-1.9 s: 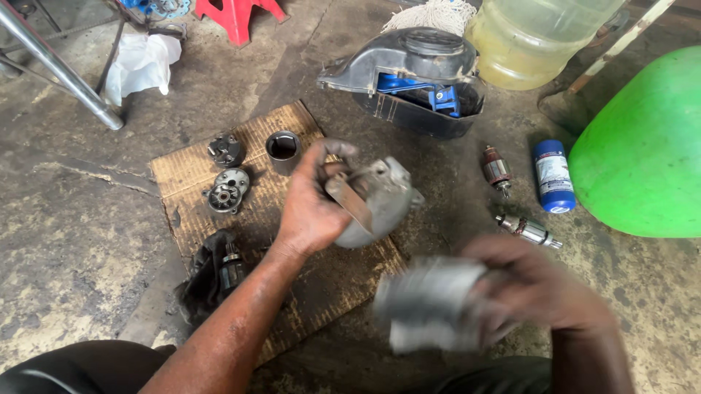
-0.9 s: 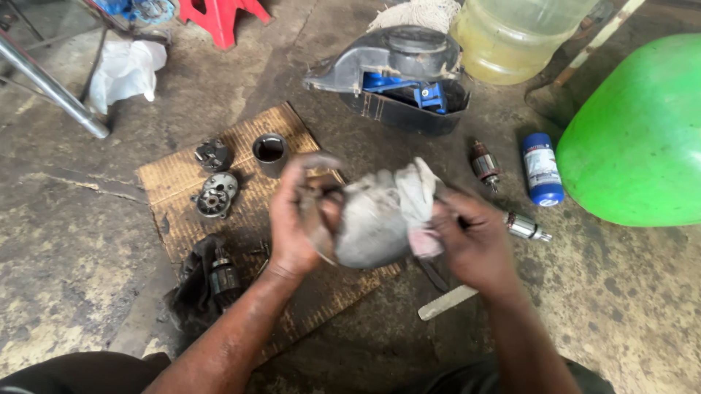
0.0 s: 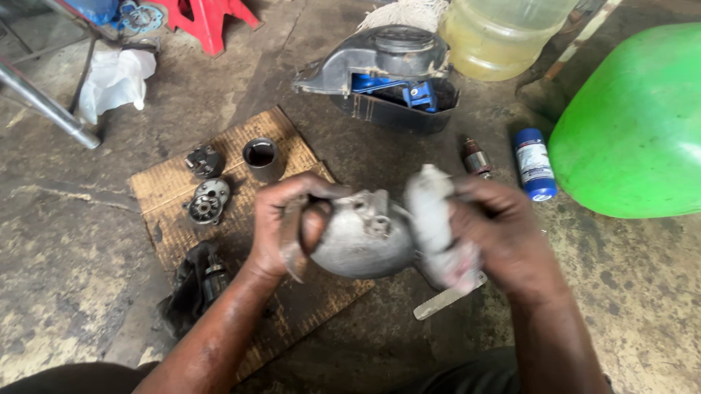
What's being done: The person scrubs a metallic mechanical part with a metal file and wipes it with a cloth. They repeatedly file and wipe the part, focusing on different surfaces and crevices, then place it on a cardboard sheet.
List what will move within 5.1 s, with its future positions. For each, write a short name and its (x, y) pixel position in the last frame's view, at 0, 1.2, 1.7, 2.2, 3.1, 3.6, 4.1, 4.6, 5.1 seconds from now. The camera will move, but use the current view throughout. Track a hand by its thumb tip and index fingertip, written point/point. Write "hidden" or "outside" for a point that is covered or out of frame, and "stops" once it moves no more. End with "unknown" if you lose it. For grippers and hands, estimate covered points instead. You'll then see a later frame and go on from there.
round metal cover with lever: (361, 235) (335, 187) (343, 193) (333, 188) (370, 231) (351, 218) (368, 229) (324, 170) (344, 202)
stained white and pink cloth: (440, 230) (451, 201) (403, 187) (368, 203) (421, 211) (388, 205) (408, 209) (335, 255) (403, 219)
left hand: (329, 211)/(337, 199) (253, 172)/(271, 165) (288, 182)/(301, 172) (290, 193)/(290, 186) (317, 210)/(326, 208) (346, 217)/(343, 205) (351, 225)/(346, 206) (268, 182)/(270, 175) (283, 195)/(287, 186)
right hand: (435, 211)/(430, 201) (476, 187)/(454, 166) (399, 212)/(412, 166) (372, 219)/(371, 199) (434, 211)/(413, 207) (374, 214)/(391, 173) (415, 190)/(421, 173) (318, 269)/(324, 242) (414, 217)/(399, 193)

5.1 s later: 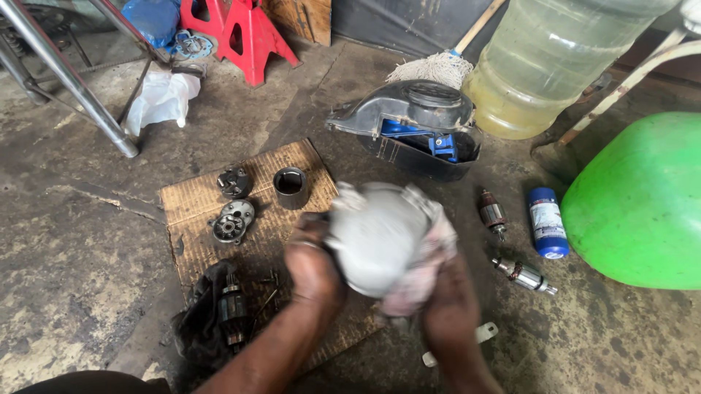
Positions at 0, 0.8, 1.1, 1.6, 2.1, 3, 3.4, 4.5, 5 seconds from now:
round metal cover with lever: (376, 241) (401, 270) (379, 280) (396, 286) (385, 260) (315, 295) (307, 290) (323, 300) (325, 300)
stained white and pink cloth: (425, 263) (464, 288) (435, 308) (484, 267) (424, 249) outside stops
flat metal file: (473, 338) (473, 338) (473, 338) (473, 338) (473, 338) (444, 351) (446, 344) (371, 293) (372, 293)
left hand: (319, 227)/(323, 219) (361, 232)/(369, 222) (371, 227)/(366, 211) (401, 239)/(389, 251) (387, 229)/(377, 241) (334, 269)/(320, 235) (326, 258)/(298, 253) (330, 262)/(320, 270) (332, 260)/(321, 265)
right hand: (442, 263)/(429, 238) (467, 249)/(458, 245) (447, 253)/(432, 267) (516, 225)/(472, 216) (403, 271)/(418, 253) (454, 352)/(455, 321) (452, 352)/(463, 331) (382, 312)/(381, 294) (390, 319)/(389, 301)

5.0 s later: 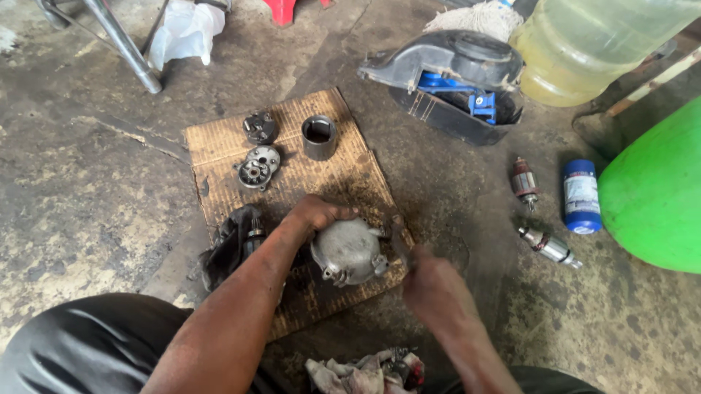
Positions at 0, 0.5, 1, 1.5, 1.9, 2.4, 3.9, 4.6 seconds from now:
flat metal file: (402, 245) (393, 231) (396, 242) (410, 247) (400, 240) (399, 240) (397, 232) (409, 240)
right hand: (415, 273)/(414, 256) (401, 250)/(406, 240) (404, 261)/(403, 253) (421, 267)/(423, 270) (404, 255)/(406, 253) (407, 257)/(408, 253) (395, 245)/(398, 244) (415, 256)/(416, 256)

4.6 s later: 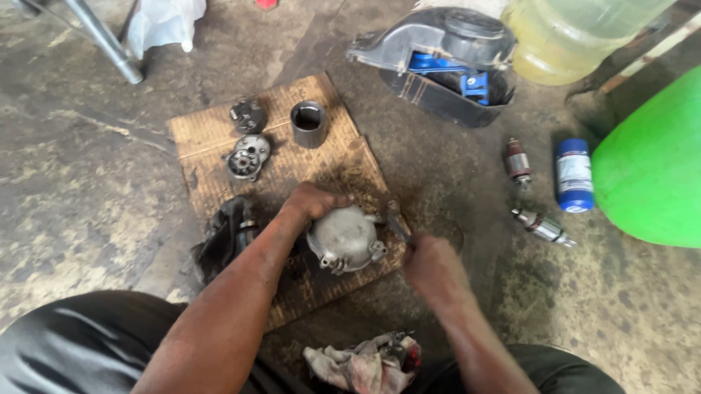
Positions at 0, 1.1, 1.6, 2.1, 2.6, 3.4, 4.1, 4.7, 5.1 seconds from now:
round metal cover with lever: (343, 238) (347, 235) (359, 220) (369, 214) (355, 198) (352, 204) (358, 207) stops
flat metal file: (401, 229) (393, 215) (420, 199) (423, 212) (461, 213) (458, 189) (464, 197) (470, 195) (437, 206)
left hand: (351, 199)/(335, 208) (348, 199)/(339, 202) (381, 188)/(357, 178) (385, 178)/(367, 174) (367, 210)/(369, 189) (366, 208)/(363, 188) (367, 207)/(367, 186) (365, 207)/(369, 183) (372, 205)/(362, 188)
right hand: (409, 245)/(410, 244) (397, 227)/(400, 220) (431, 225)/(429, 221) (417, 247)/(424, 241) (475, 224)/(476, 222) (454, 184)/(428, 190) (455, 188)/(436, 192) (458, 192)/(438, 190) (424, 204)/(420, 206)

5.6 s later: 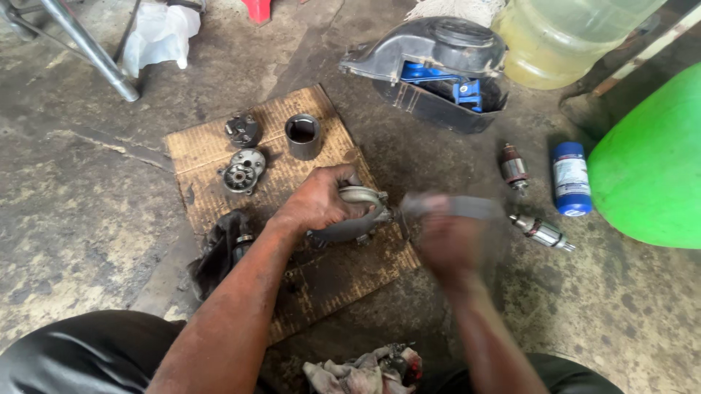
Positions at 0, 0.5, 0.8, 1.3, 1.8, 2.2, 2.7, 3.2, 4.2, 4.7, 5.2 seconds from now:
flat metal file: (451, 206) (464, 206) (433, 212) (449, 201) (455, 203) (443, 208) (427, 224) (422, 233) (433, 223) (459, 216) (442, 220)
left hand: (364, 214)/(357, 194) (362, 217)/(354, 197) (368, 215)/(360, 195) (363, 216)/(361, 197) (366, 222)/(364, 201) (369, 225)/(366, 202) (376, 221)/(374, 198) (376, 218)/(366, 198) (373, 216)/(368, 196) (373, 216)/(364, 194) (374, 213)/(362, 196)
right hand: (431, 205)/(423, 205) (446, 200)/(423, 194) (416, 204)/(413, 209) (429, 194)/(425, 206) (434, 195)/(422, 209) (423, 199)/(420, 201) (409, 214)/(408, 206) (413, 218)/(408, 208) (421, 213)/(414, 211) (448, 205)/(443, 203) (428, 211)/(424, 211)

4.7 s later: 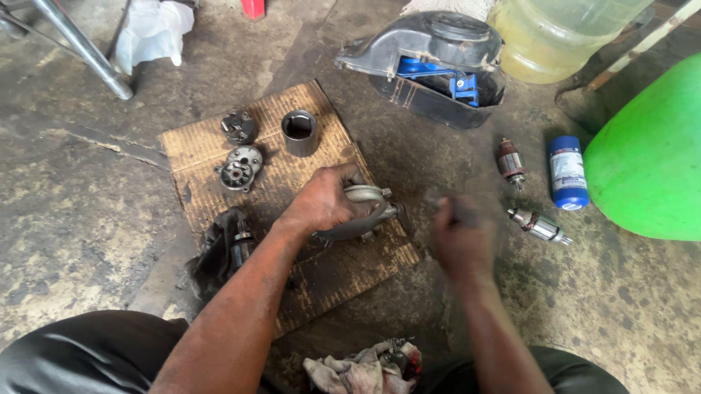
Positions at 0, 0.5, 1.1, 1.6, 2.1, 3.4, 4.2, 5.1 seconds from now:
round metal cover with lever: (360, 214) (357, 213) (362, 214) (369, 214) (359, 210) (383, 173) (430, 239) (408, 178)
stained white and pink cloth: (361, 368) (361, 368) (361, 368) (361, 368) hidden (470, 207) (443, 258) (438, 244)
flat metal file: (457, 210) (440, 215) (439, 217) (431, 215) (432, 214) (432, 214) hidden hidden
left hand: (371, 212)/(362, 191) (372, 209)/(360, 192) (374, 214)/(366, 194) (381, 223)/(375, 204) (374, 203)/(364, 183) (387, 183)/(371, 164) (443, 241)/(431, 222) (402, 176)/(377, 170)
right hand: (445, 200)/(441, 198) (425, 206)/(422, 206) (424, 206)/(419, 201) (415, 215)/(415, 215) (370, 391)/(381, 374) (497, 195)/(473, 195) (441, 215)/(418, 220) (492, 196)/(456, 184)

